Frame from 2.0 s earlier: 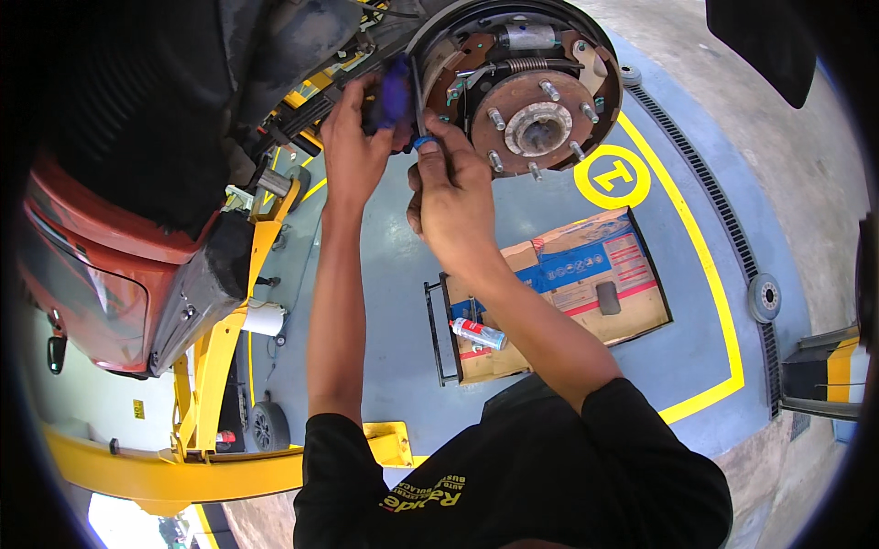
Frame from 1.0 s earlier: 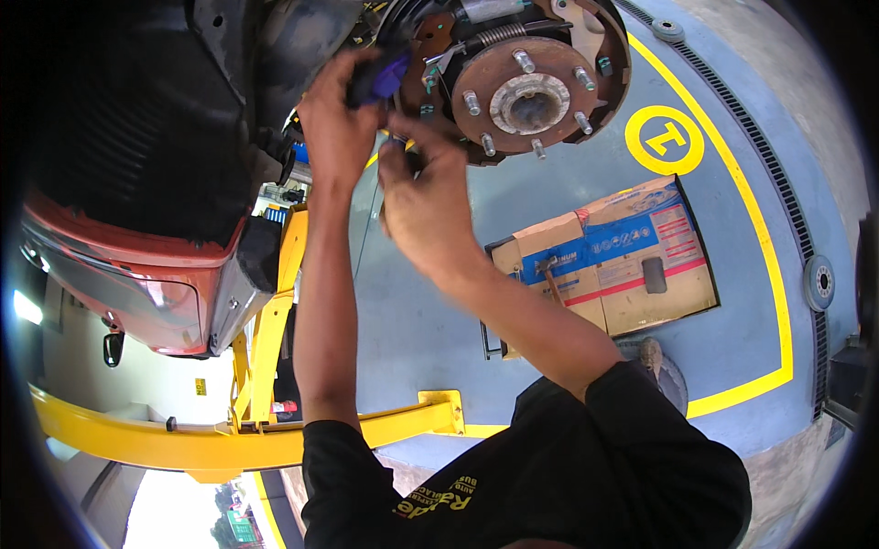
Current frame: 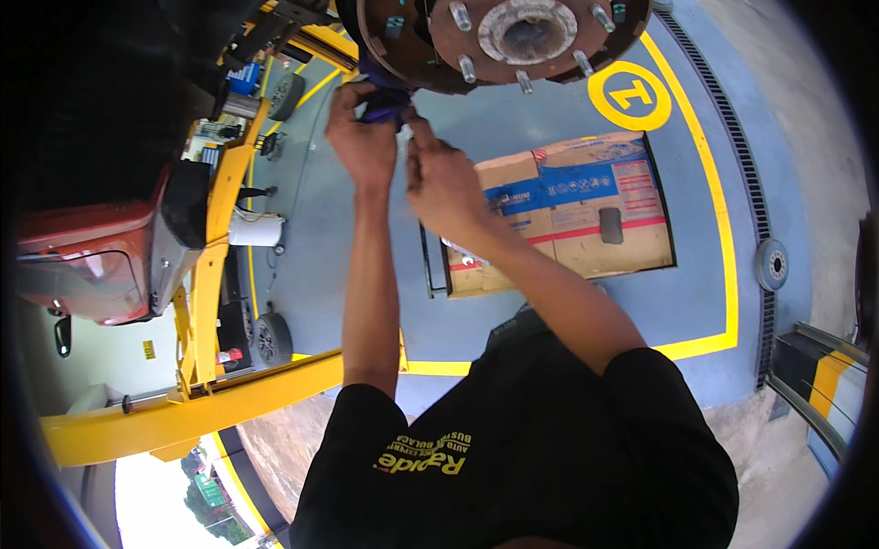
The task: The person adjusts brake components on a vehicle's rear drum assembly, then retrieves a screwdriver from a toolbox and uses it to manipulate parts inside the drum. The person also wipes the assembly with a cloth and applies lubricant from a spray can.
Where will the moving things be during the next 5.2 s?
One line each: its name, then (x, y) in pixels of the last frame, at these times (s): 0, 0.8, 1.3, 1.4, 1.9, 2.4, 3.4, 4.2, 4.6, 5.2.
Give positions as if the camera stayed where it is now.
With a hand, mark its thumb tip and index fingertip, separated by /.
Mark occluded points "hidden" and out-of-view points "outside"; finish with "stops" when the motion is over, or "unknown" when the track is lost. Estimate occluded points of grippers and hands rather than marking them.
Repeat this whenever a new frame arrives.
dirty purple cloth: (386, 99) (467, 111) (447, 106) (429, 96) (450, 99) (487, 107) (543, 108) (556, 108) (547, 91) (586, 102)
blue-handled screwdriver: (407, 121) (445, 123) (469, 125) (459, 118) (471, 122) (494, 129) (558, 118) (561, 97) (589, 97) (577, 104)
left hand: (387, 105)/(376, 88) (485, 102)/(478, 98) (457, 93)/(452, 89) (448, 92)/(443, 90) (467, 93)/(458, 88) (497, 110)/(489, 94) (530, 87)/(538, 86) (541, 78)/(554, 78) (559, 82)/(561, 81) (563, 81)/(569, 79)
right hand: (417, 155)/(415, 114) (483, 143)/(468, 117) (468, 134)/(464, 105) (460, 132)/(456, 105) (469, 138)/(463, 107) (497, 147)/(502, 119) (565, 134)/(561, 108) (577, 132)/(572, 103) (604, 127)/(595, 102) (594, 130)/(587, 101)

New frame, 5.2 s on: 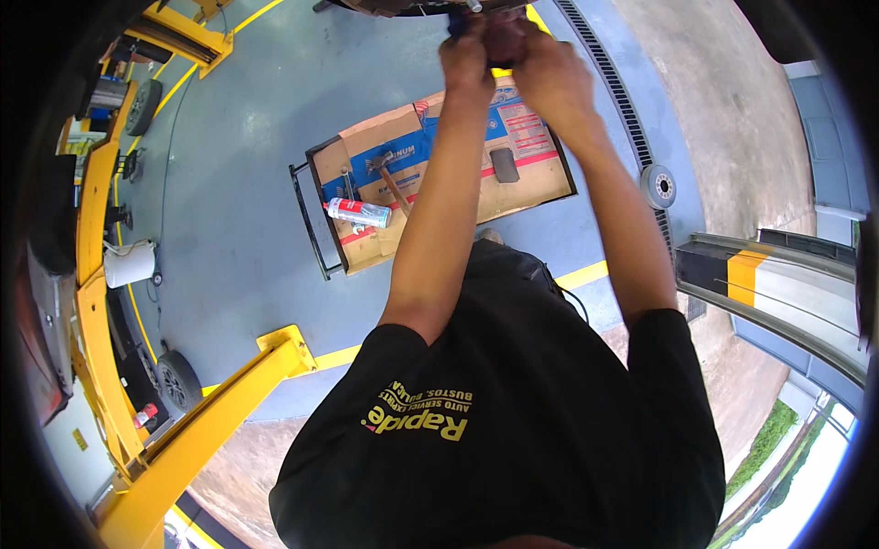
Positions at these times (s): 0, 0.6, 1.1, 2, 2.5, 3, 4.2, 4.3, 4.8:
dirty purple cloth: (497, 37) (444, 43) (435, 30) (459, 29) (489, 23) outside outside outside hidden
blue-handled screwdriver: (494, 36) (481, 43) (478, 36) (488, 44) (550, 29) hidden outside outside outside
left hand: (476, 17)/(479, 16) (422, 33)/(449, 17) (447, 31)/(447, 20) (445, 25)/(463, 25) (482, 15)/(482, 12) outside outside outside unknown
right hand: (518, 58)/(508, 33) (487, 47)/(483, 34) (499, 44)/(491, 38) (500, 35)/(492, 25) (560, 27)/(545, 26) outside outside outside (725, 7)/outside

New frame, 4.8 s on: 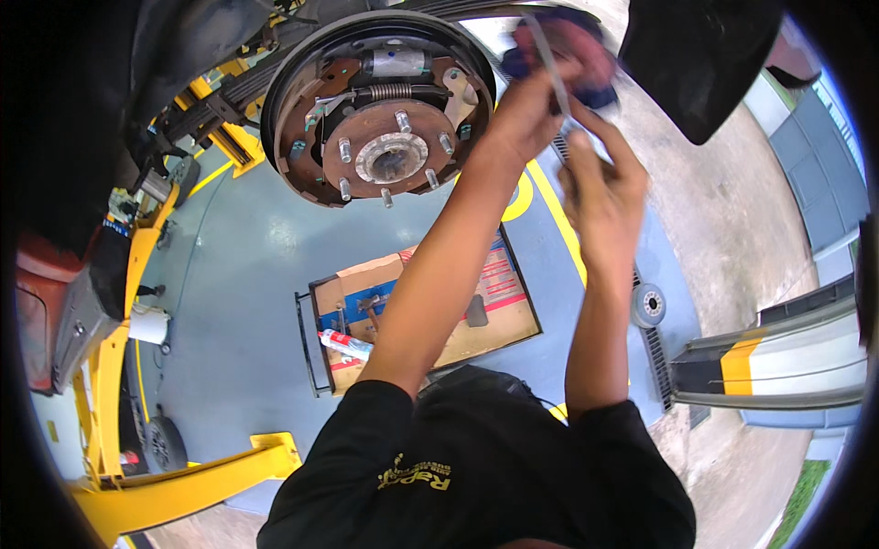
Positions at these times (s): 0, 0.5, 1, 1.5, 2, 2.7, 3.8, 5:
dirty purple cloth: (570, 58) (467, 86) (477, 78) (438, 51) (473, 60) (524, 164) (464, 82) (379, 70)
blue-handled screwdriver: (562, 102) (552, 136) (508, 116) (478, 84) (515, 102) (573, 202) (515, 98) (398, 46)
left hand: (571, 58)/(572, 60) (479, 68)/(465, 47) (500, 74)/(468, 32) (447, 62)/(437, 31) (484, 80)/(479, 50) (500, 153)/(516, 142) (451, 35)/(452, 11) (347, 44)/(342, 37)
right hand: (571, 140)/(562, 121) (567, 168)/(560, 148) (518, 138)/(509, 124) (491, 91)/(482, 68) (529, 126)/(522, 108) (575, 219)/(573, 208) (529, 116)/(522, 98) (402, 55)/(407, 40)

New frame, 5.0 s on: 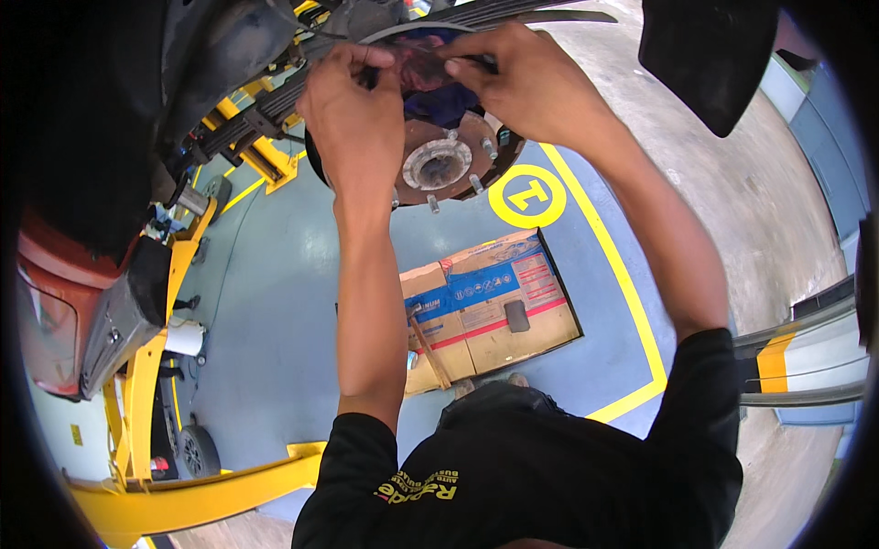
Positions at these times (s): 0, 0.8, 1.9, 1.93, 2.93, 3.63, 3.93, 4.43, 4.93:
dirty purple cloth: (430, 80) (451, 63) (399, 62) (399, 46) (378, 27) (345, 62) (342, 50) (315, 208) (307, 170)
blue-handled screwdriver: (446, 56) (494, 46) (495, 17) (495, 19) (458, 34) (393, 52) (388, 14) (344, 129) (323, 218)
left hand: (398, 54)/(392, 48) (471, 84)/(457, 57) (352, 79)/(351, 42) (346, 63)/(337, 36) (345, 37)/(335, 20) (303, 72)/(308, 43) (305, 58)/(319, 29) (318, 209)/(318, 182) (315, 181)/(304, 155)
right hand: (452, 65)/(453, 51) (509, 54)/(509, 47) (530, 19)/(521, 15) (533, 23)/(525, 18) (466, 36)/(468, 29) (390, 61)/(399, 50) (385, 27)/(403, 18) (332, 227)/(328, 205) (323, 235)/(322, 213)

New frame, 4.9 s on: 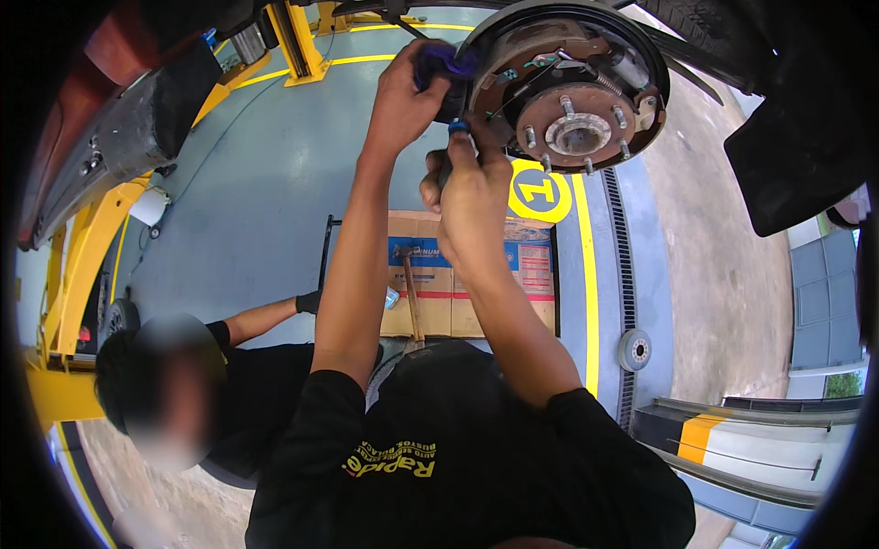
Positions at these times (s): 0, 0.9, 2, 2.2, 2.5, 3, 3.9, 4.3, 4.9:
dirty purple cloth: (444, 69) (473, 57) (620, 77) (619, 37) (623, 75) (645, 53) (674, 82) (689, 96) (593, 224)
blue-handled screwdriver: (459, 121) (592, 257) (658, 307) (661, 307) (657, 300) (712, 134) (706, 96) (709, 100) (637, 277)
left hand: (445, 82)/(449, 53) (451, 61)/(466, 38) (595, 85)/(625, 67) (627, 22)/outside (613, 66)/(617, 42) (667, 25)/(663, 8) (660, 66)/(673, 54) (685, 70)/(696, 64) (584, 203)/(584, 196)
right hand: (456, 137)/(452, 116) (590, 281)/(594, 250) (647, 328)/(658, 309) (648, 329)/(659, 310) (646, 321)/(658, 302) (729, 167)/(721, 147) (717, 103)/(710, 92) (715, 100)/(709, 88) (641, 298)/(644, 281)

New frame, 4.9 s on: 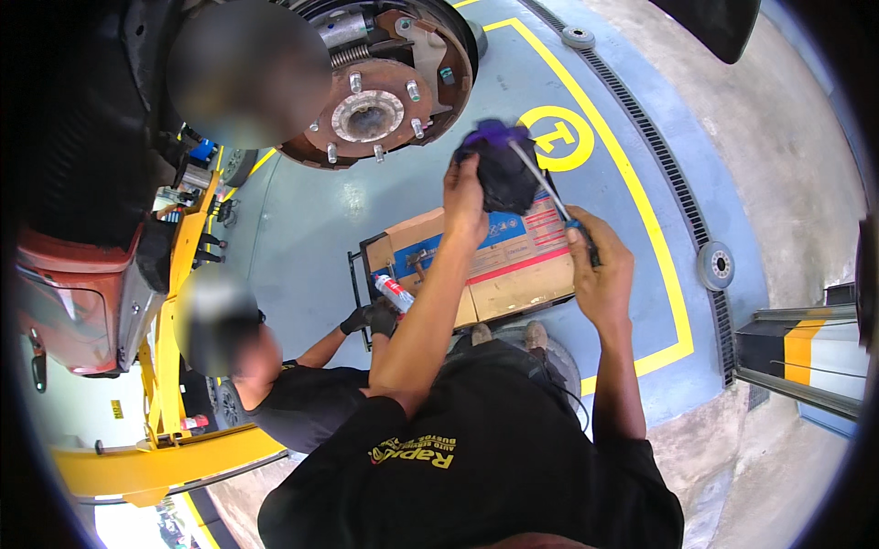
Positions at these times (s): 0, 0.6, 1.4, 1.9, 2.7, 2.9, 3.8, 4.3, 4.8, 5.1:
dirty purple cloth: (503, 165) (480, 192) (410, 167) (416, 151) (378, 146) (405, 152) (406, 199) (528, 257) (535, 252) (535, 252)
blue-handled screwdriver: (558, 203) (523, 209) (566, 272) (586, 279) (648, 277) (645, 256) (571, 223) (538, 243) stops
left hand: (473, 150)/(479, 142) (464, 187)/(469, 177) (408, 173)/(386, 163) (434, 161)/(408, 142) (388, 163)/(369, 142) (418, 165)/(404, 151) (402, 211)/(380, 211) (509, 268)/(497, 270) (532, 277)/(521, 273) (568, 293)/(559, 288)
right hand: (574, 227)/(574, 204) (517, 224)/(516, 205) (558, 283)/(562, 268) (583, 297)/(585, 280) (646, 291)/(646, 277) (646, 268)/(646, 255) (581, 232)/(571, 219) (558, 252)/(546, 244) (666, 224)/(663, 220) (731, 316)/(731, 316)

